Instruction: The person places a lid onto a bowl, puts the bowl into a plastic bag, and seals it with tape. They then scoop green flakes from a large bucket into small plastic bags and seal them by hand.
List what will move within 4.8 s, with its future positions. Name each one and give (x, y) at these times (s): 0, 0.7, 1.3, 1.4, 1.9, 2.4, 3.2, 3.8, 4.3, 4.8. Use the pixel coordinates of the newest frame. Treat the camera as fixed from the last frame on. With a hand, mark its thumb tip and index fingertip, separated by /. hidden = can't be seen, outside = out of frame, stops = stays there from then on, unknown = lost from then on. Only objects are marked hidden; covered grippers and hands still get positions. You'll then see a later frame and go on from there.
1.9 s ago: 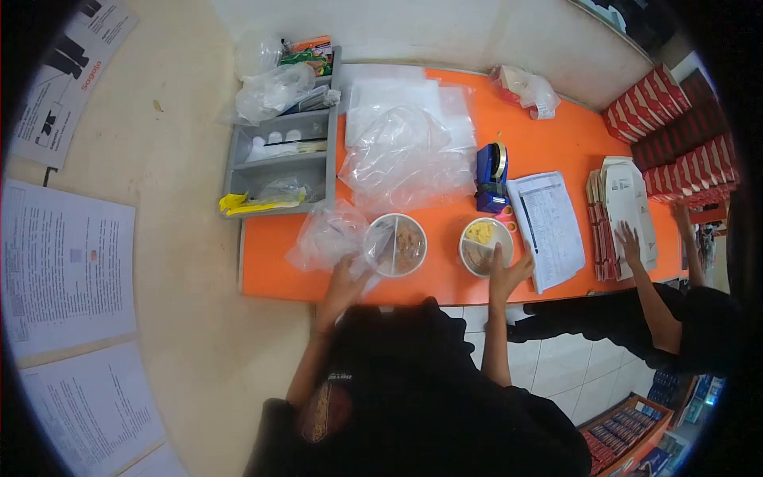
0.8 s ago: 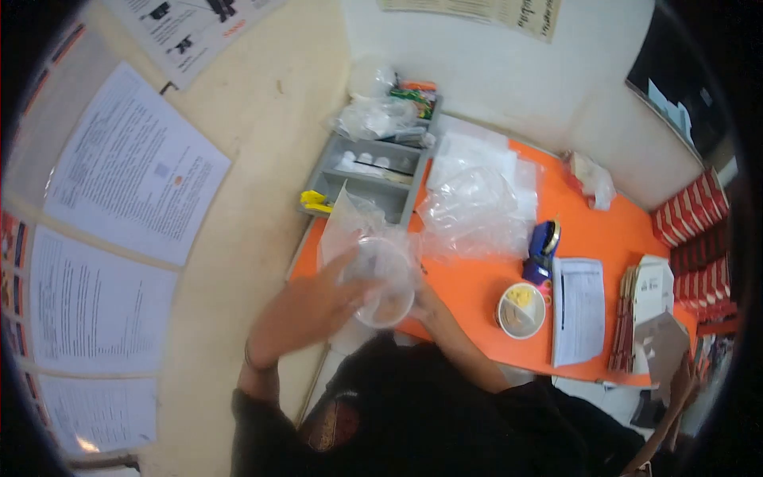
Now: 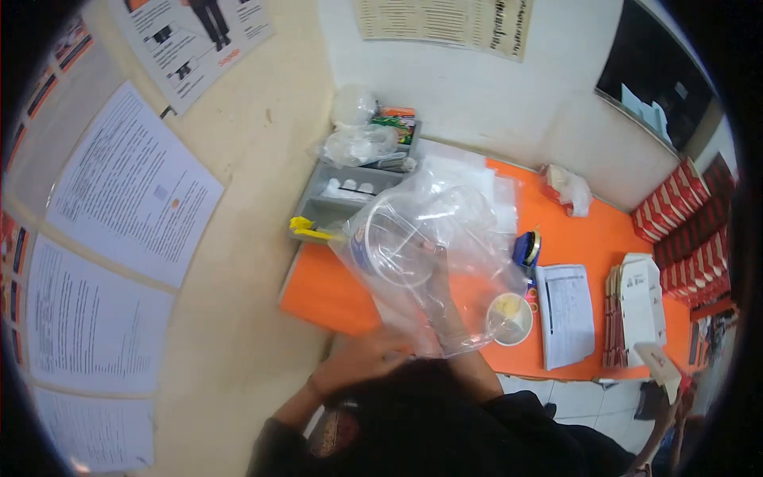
blue paper bowl of rice and brown meat: (395, 243) (455, 296) (449, 301) (449, 301) (449, 301) (449, 301) hidden hidden hidden hidden
blue paper bowl with yellow egg topping: (509, 318) (509, 318) (509, 317) (508, 321) (518, 365) (455, 291) (459, 293) (459, 293) (481, 309) (456, 313)
clear plastic carrier bag: (422, 265) (439, 319) (444, 322) (448, 320) (445, 309) (453, 307) (445, 305) (476, 300) (457, 295) (472, 305)
left hand: (401, 349)/(400, 331) (438, 308)/(446, 301) (472, 373)/(479, 370) (492, 351)/(495, 351) (465, 346)/(480, 314) (458, 366)/(461, 356) (439, 228)/(450, 226) (450, 256)/(462, 248) (455, 306)/(460, 288) (368, 189)/(365, 185)
right hand: (432, 242)/(397, 235) (473, 300)/(466, 293) (514, 314)/(521, 306) (515, 320)/(523, 312) (541, 364)/(527, 349) (469, 297)/(477, 283) (457, 347)/(452, 336) (538, 287)/(543, 269) (426, 302)/(464, 267) (481, 297)/(484, 285)

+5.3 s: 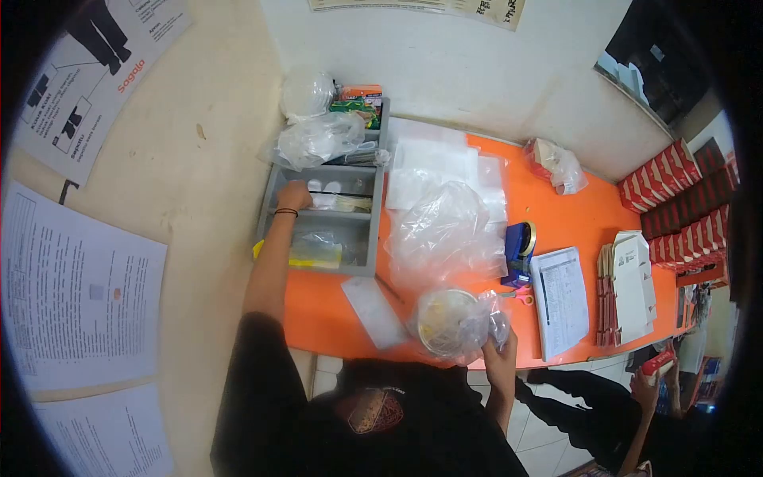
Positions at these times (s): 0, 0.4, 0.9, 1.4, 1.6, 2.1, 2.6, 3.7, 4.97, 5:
clear plastic carrier bag: (460, 323) (461, 328) (435, 340) stops
crumpled translucent plastic bag: hidden (308, 192) (318, 179) (309, 160) (323, 155) (320, 159) (316, 201) (603, 360) hidden hidden
left hand: (311, 200)/(302, 190) (307, 169)/(300, 168) (290, 136)/(303, 133) (288, 204)/(294, 175) (291, 186)/(301, 176) (302, 189)/(307, 184) (305, 193)/(305, 203) (419, 336)/(429, 308) (368, 341)/(365, 313) (366, 338)/(363, 311)
right hand: (479, 333)/(481, 315) (481, 349)/(485, 316) (401, 195)/(393, 184) (332, 153)/(341, 162) (340, 154)/(350, 163) (348, 156)/(358, 161) (316, 199)/(326, 193) (600, 408)/(625, 393) (532, 345)/(548, 300) (523, 343)/(544, 297)

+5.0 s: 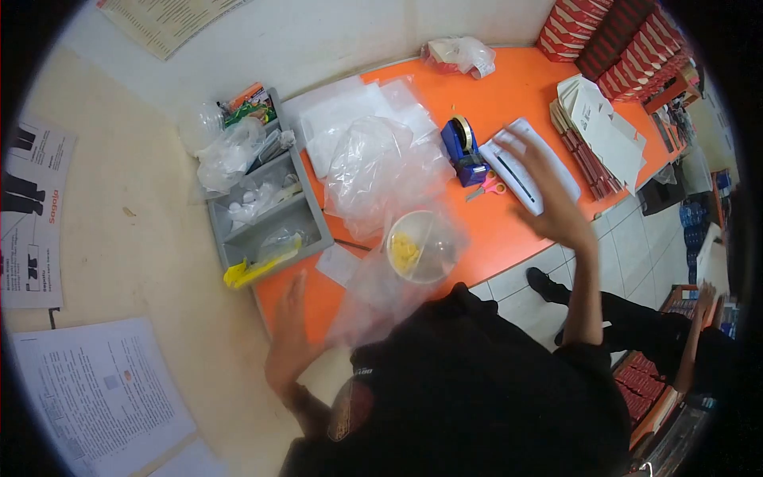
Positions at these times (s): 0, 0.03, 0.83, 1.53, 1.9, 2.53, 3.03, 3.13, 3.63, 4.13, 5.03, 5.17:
blue paper bowl of rice and brown meat: hidden hidden hidden hidden (457, 257) (448, 281) (321, 355) (349, 302) hidden hidden hidden hidden
blue paper bowl with yellow egg topping: (421, 247) (421, 247) (421, 227) (441, 216) (398, 218) (373, 220) (304, 278) (270, 240) (204, 318) (296, 331) (307, 323) (307, 323)
clear plastic carrier bag: (399, 274) (399, 274) (423, 254) (460, 271) (426, 233) (397, 241) (310, 292) (292, 273) (242, 327) (291, 328) (322, 308) (322, 312)
thin white zip tie: hidden hidden hidden hidden hidden hidden hidden hidden hidden hidden (270, 182) (324, 260)
left hand: (335, 301)/(317, 277) (335, 299)/(318, 276) (440, 241)/(416, 214) (505, 267)/(508, 249) (394, 193)/(391, 169) (311, 192)/(287, 182) (244, 205)/(220, 183) (197, 229)/(177, 217) (272, 344)/(259, 347) (291, 320)/(275, 316) (322, 311)/(304, 302) (324, 320)/(305, 311)
right hand: (504, 223)/(485, 168) (498, 227)/(485, 169) (408, 325)/(399, 305) (461, 253)/(461, 196) (417, 260)/(391, 209) (390, 255)/(346, 231) (356, 236)/(307, 241) (350, 252)/(301, 269) (270, 269)/(253, 296) (285, 175)/(284, 173) (290, 176)/(294, 175) (325, 238)/(324, 238)

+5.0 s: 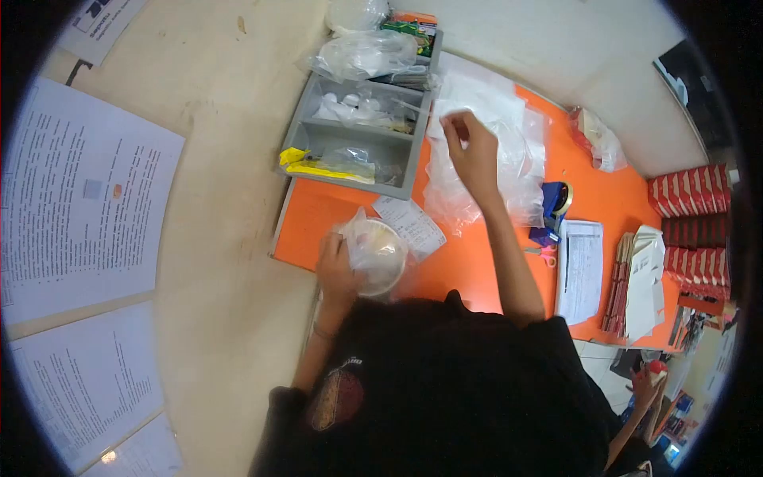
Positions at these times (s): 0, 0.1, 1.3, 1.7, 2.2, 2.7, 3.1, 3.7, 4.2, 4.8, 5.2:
clear plastic carrier bag: (368, 253) (363, 255) (346, 252) (348, 254) (348, 255) (345, 255) (348, 257) (337, 260) (340, 258) (326, 255) (324, 261)
white paper receipt: (410, 225) (410, 225) (410, 225) (410, 225) (410, 225) (410, 225) (410, 225) (410, 225) (410, 225) (404, 218) (471, 266)
thin white zip tie: (420, 111) (409, 214) (349, 276) (347, 273) (351, 275) (348, 266) (361, 263) (345, 258) hidden hidden hidden
left hand: (365, 255)/(354, 235) (360, 264)/(349, 243) (339, 261)/(338, 258) (338, 264)/(341, 260) (339, 265)/(342, 261) (331, 265)/(340, 269) (356, 264)/(343, 257) (334, 270)/(329, 267) (332, 264)/(327, 261) (314, 260)/(276, 243) (492, 275)/(498, 257)
right hand: (443, 123)/(445, 124) (427, 197)/(424, 197) (366, 283)/(355, 272) (355, 277)/(346, 269) (355, 271)/(352, 237) (356, 257)/(357, 263) (362, 258)/(367, 260) (355, 258)/(348, 248) (339, 264)/(340, 260) (408, 251)/(410, 236) (455, 293)/(459, 282)

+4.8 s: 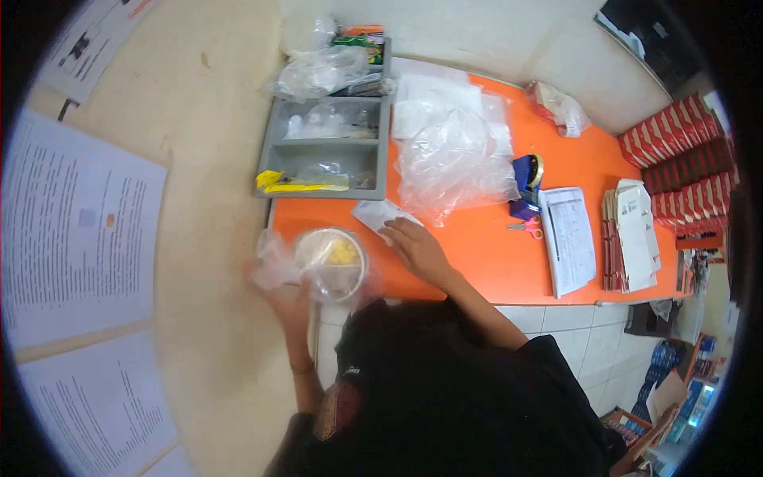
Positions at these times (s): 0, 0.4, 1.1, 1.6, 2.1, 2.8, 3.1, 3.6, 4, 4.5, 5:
blue paper bowl with yellow egg topping: (328, 265) (328, 265) (328, 265) (328, 265) (328, 265) (328, 265) (328, 265) (328, 265) (328, 265) (474, 225) (588, 113)
clear plastic carrier bag: (315, 266) (313, 272) (313, 272) (313, 272) (313, 272) (313, 272) (308, 274) (311, 255) (302, 263) (486, 195) (595, 103)
white paper receipt: (383, 218) (458, 253) (440, 256) (440, 256) (440, 256) (396, 290) (345, 290) (340, 279) (342, 291) (422, 267) hidden
strip of clear tape: hidden hidden hidden (530, 264) (530, 264) (441, 280) (370, 263) (354, 250) hidden hidden hidden
left hand: (302, 268)/(264, 258) (475, 248)/(478, 231) (541, 215)/(526, 178) (529, 217)/(525, 216) (527, 214)/(522, 210) (359, 310)/(364, 304) (297, 306)/(294, 299) (297, 272)/(306, 253) (300, 270)/(307, 255) (364, 233)/(362, 221) (421, 226)/(412, 218)
right hand: (391, 245)/(390, 231) (447, 281)/(449, 270) (542, 304)/(539, 310) (535, 306)/(532, 310) (538, 307)/(533, 313) (467, 269)/(471, 270) (387, 248)/(390, 245) (363, 240)/(373, 239) (293, 268)/(281, 247) (469, 154)/(460, 155) (590, 71)/(588, 74)

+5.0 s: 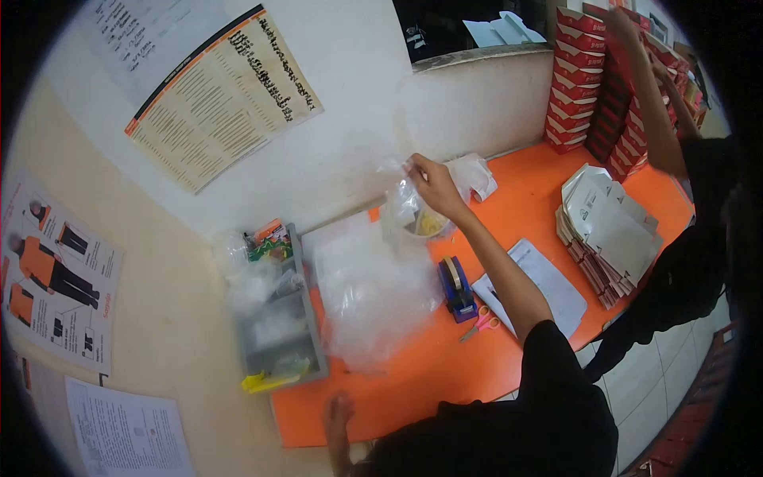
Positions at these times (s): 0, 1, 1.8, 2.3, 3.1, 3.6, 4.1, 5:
blue paper bowl with yellow egg topping: (424, 217) (476, 249) hidden hidden hidden hidden hidden hidden
clear plastic carrier bag: (415, 210) (479, 241) hidden hidden hidden hidden hidden hidden
left hand: (341, 397)/(341, 388) (487, 380)/(488, 382) unknown
right hand: (405, 166)/(410, 167) outside outside unknown

